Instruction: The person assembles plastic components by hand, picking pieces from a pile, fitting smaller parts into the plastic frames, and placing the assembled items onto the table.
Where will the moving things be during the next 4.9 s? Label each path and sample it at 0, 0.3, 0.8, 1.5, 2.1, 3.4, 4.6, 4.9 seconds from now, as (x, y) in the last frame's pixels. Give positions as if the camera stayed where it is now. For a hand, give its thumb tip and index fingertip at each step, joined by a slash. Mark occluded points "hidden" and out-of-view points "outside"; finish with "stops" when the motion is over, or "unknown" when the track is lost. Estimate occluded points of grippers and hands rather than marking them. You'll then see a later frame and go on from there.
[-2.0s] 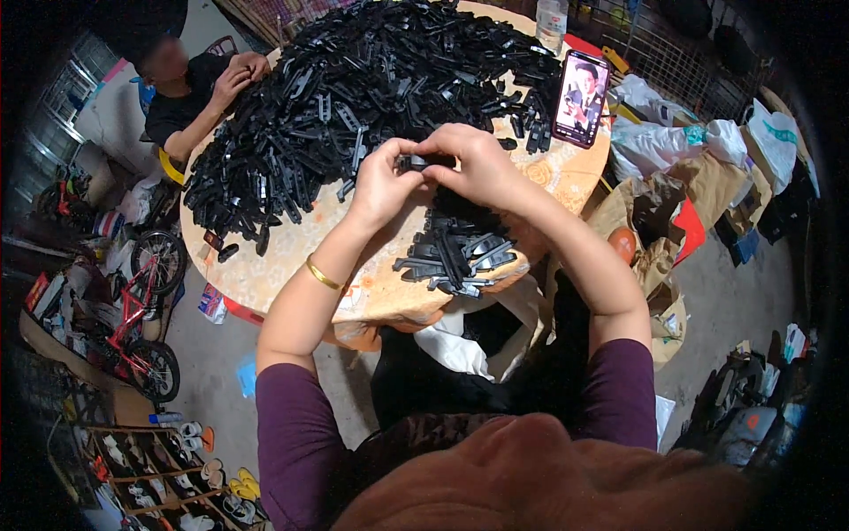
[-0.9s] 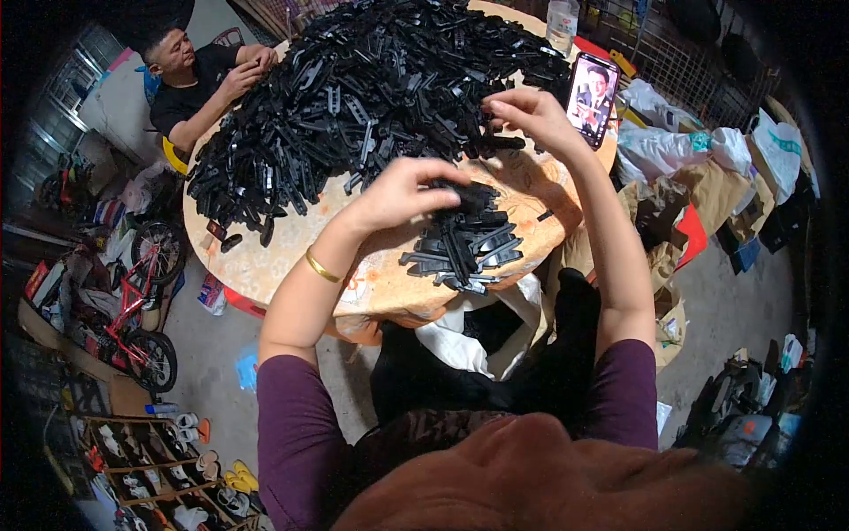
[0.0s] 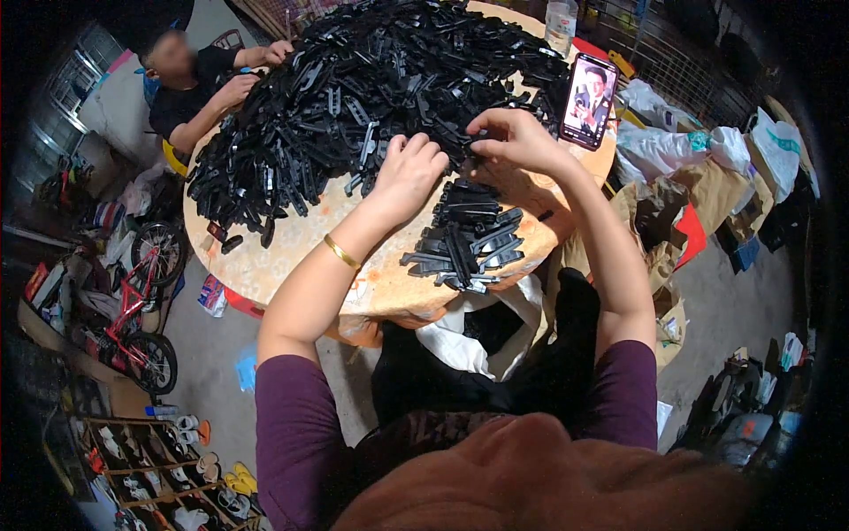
bunch of assembled black plastic parts: (464, 243) (464, 243) (464, 243) (464, 243) (464, 243) (464, 243) (466, 252) (477, 263)
black plastic frame: hidden (419, 151) (434, 144) (464, 207) (472, 212) hidden hidden hidden
left hand: (433, 168)/(437, 161) (421, 135)/(420, 134) (442, 157)/(438, 135) (454, 213)/(465, 194) (433, 162)/(441, 144) (441, 173)/(448, 148) (436, 291)/(475, 200) (453, 309)/(496, 223)
right hand: (476, 146)/(471, 133) (449, 162)/(452, 147) (449, 149)/(455, 139) (506, 113)/(515, 109) (512, 116)/(509, 105) (462, 167)/(449, 150) (486, 304)/(481, 231) (513, 325)/(508, 267)

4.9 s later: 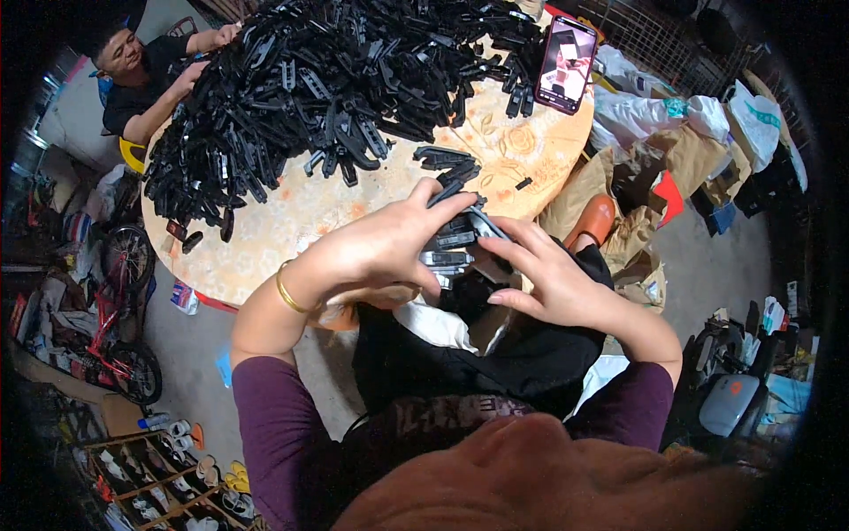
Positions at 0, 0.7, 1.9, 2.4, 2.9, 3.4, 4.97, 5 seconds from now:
black plastic frame: hidden hidden (392, 135) (388, 127) (395, 133) (420, 144) (449, 245) (449, 245)
left hand: (431, 289)/(471, 194) (436, 196)/(437, 143) (389, 151)/(381, 129) (393, 143)/(387, 97) (419, 153)/(403, 113) (423, 160)/(417, 128) (410, 155)/(412, 132) (410, 156)/(412, 132)
right hand: (496, 301)/(488, 240) (443, 216)/(445, 137) (429, 96)/(443, 71) (465, 105)/(460, 96) (449, 183)/(442, 164) (446, 157)/(438, 134) (448, 116)/(441, 92) (444, 114)/(437, 90)

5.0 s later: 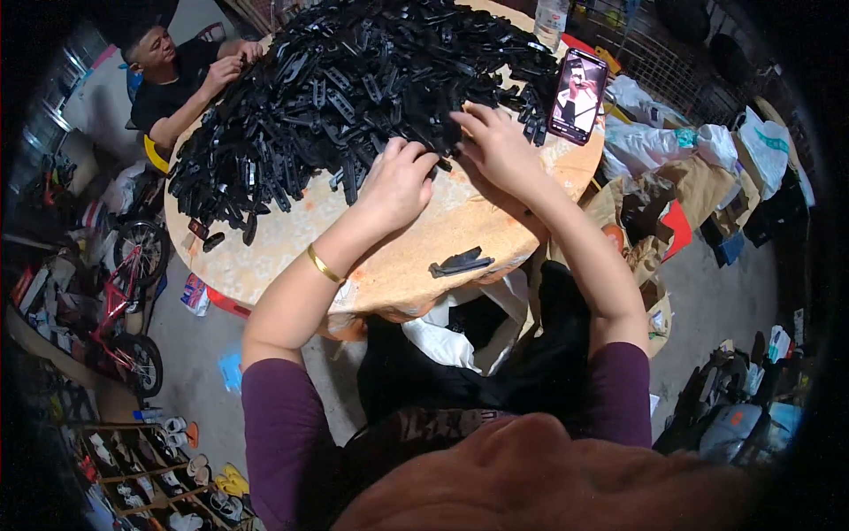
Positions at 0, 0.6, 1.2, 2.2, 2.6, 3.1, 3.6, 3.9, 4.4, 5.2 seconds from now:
black plastic frame: hidden (414, 161) (427, 154) (453, 206) (460, 235) stops
black plastic frame: hidden hidden hidden hidden hidden (421, 139) (427, 137) (418, 136) (434, 166) (444, 152)
left hand: (430, 179)/(434, 157) (392, 174)/(402, 139) (430, 165)/(428, 144) (445, 206)/(445, 198) (438, 160)/(437, 141) (422, 150)/(429, 143) (412, 148)/(415, 133) (407, 145)/(411, 133) (424, 152)/(436, 148) (422, 148)/(418, 110)
right hand: (465, 141)/(460, 118) (478, 147)/(468, 132) (445, 160)/(445, 146) (482, 154)/(497, 131) (472, 150)/(471, 144) (458, 151)/(470, 149) (438, 172)/(449, 157) (446, 176)/(439, 156) (446, 174)/(430, 151) (453, 173)/(448, 149)

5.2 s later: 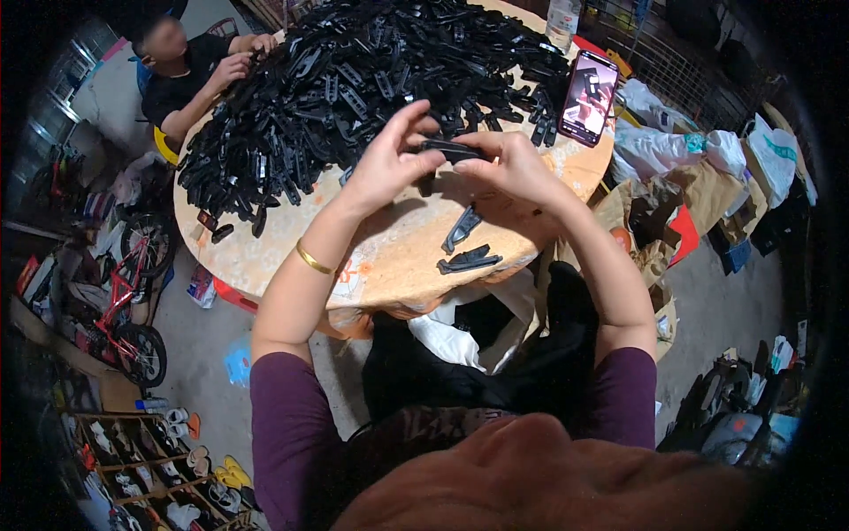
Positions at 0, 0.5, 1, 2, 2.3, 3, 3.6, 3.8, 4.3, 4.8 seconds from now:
black plastic frame: (451, 150) (468, 219) stops
black plastic frame: hidden hidden hidden (443, 149) (445, 143) (447, 152) (450, 205) stops
black plastic frame: hidden hidden hidden hidden hidden hidden hidden hidden (429, 135) (432, 159)
left hand: (430, 145)/(426, 107) (435, 173)/(417, 142) (408, 166)/(414, 152) (438, 152)/(443, 141) (424, 139)/(437, 134) (441, 163)/(438, 142) (435, 171)/(439, 157) (429, 172)/(437, 156) (420, 141)/(429, 136) (417, 143)/(439, 153)
right hand: (460, 171)/(455, 147) (461, 163)/(444, 150) (452, 188)/(439, 164) (454, 149)/(460, 139) (457, 147)/(463, 141) (456, 163)/(454, 140) (478, 139)/(467, 122) (467, 136)/(462, 121) (465, 127)/(458, 105) (452, 157)/(441, 133)

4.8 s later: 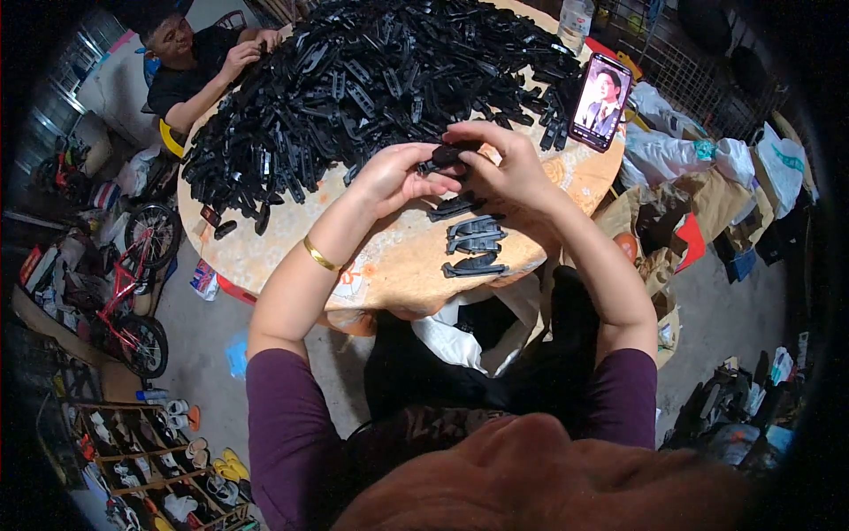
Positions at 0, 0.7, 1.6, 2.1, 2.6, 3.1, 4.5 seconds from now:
black plastic frame: (442, 159) (454, 163) (459, 184) hidden hidden hidden hidden
black plastic frame: hidden hidden (437, 131) (454, 158) (459, 157) (461, 200) (461, 200)
left hand: (428, 142)/(449, 154) (458, 173)/(461, 162) (431, 128)/(438, 132) (444, 144)/(457, 144) (453, 163)/(457, 148) (443, 174)/(447, 171) (445, 131)/(454, 139)
right hand: (463, 158)/(452, 134) (466, 175)/(461, 150) (494, 129)/(488, 109) (473, 166)/(458, 150) (467, 173)/(464, 146) (461, 153)/(460, 139) (468, 150)/(468, 134)

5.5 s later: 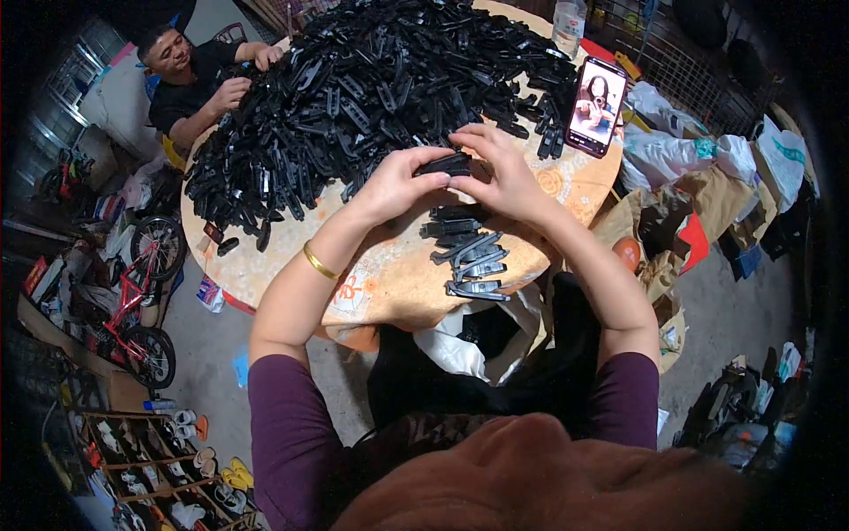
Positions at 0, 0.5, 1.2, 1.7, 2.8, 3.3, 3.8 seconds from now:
black plastic frame: (444, 165) (468, 206) (467, 217) hidden hidden hidden hidden
black plastic frame: hidden hidden (453, 135) (428, 165) (471, 213) (461, 213) (466, 243)
small bunch of black plastic frames: hidden hidden (467, 242) (467, 242) (467, 242) (463, 244) (461, 266)
left hand: (446, 180)/(452, 156) (466, 212)/(478, 192) (463, 115)/(458, 121) (434, 177)/(437, 160) (420, 174)/(425, 158) (391, 189)/(404, 176) (409, 152)/(412, 154)
right hand: (455, 175)/(454, 146) (499, 126)/(501, 109) (497, 125)/(493, 110) (448, 177)/(447, 162) (494, 124)/(499, 118) (463, 203)/(453, 191) (466, 240)/(448, 230)

